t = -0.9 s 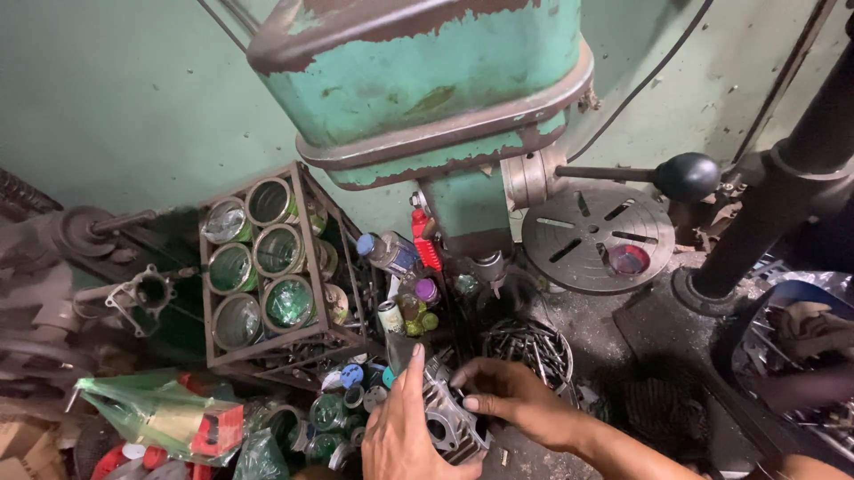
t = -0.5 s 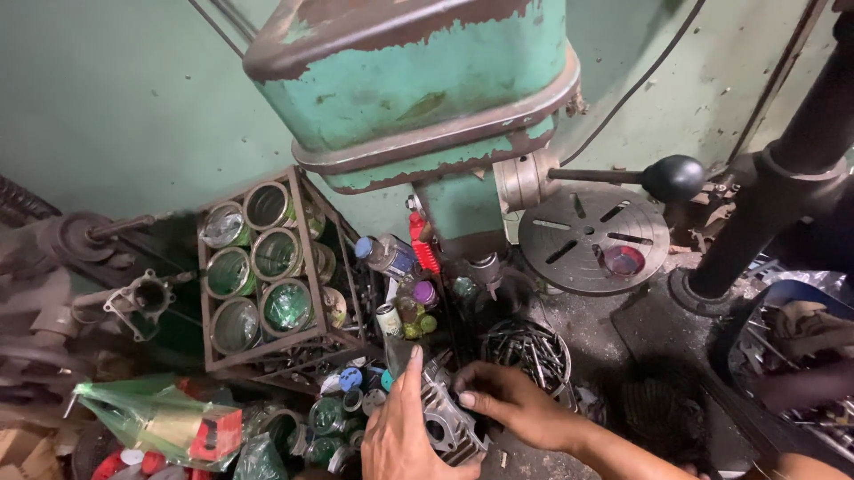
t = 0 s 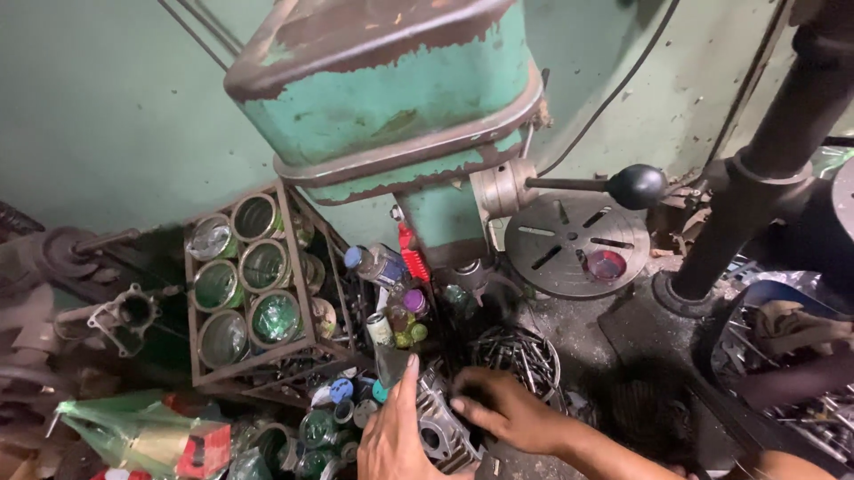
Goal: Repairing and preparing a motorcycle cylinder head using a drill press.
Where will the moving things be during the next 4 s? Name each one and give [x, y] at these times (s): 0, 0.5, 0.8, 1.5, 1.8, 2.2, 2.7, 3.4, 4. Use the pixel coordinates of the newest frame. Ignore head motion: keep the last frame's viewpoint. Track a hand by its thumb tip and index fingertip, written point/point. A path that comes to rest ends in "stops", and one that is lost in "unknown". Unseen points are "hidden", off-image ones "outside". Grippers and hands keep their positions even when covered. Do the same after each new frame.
aluminum motorcycle cylinder head: [439, 429] [438, 425] [443, 430] [422, 413] [429, 406] [438, 412] [538, 403] [555, 454] [532, 451]
thin metal rod: hidden hidden hidden [488, 361] [499, 380] hidden hidden hidden hidden
left hand: [479, 466]/[405, 360] [469, 462]/[402, 377] [454, 448]/[400, 376] [405, 451]/[347, 400] [351, 400]/[388, 375] [460, 440]/[369, 395] [555, 446]/[514, 363] outside/[537, 425] [612, 422]/[606, 403]
right hand: [458, 406]/[459, 393] [458, 427]/[459, 401] [472, 420]/[471, 395] [510, 360]/[504, 331] [496, 395]/[488, 360] [507, 409]/[481, 357] [555, 359]/[547, 388] [577, 370]/[591, 351] [596, 367]/[604, 342]

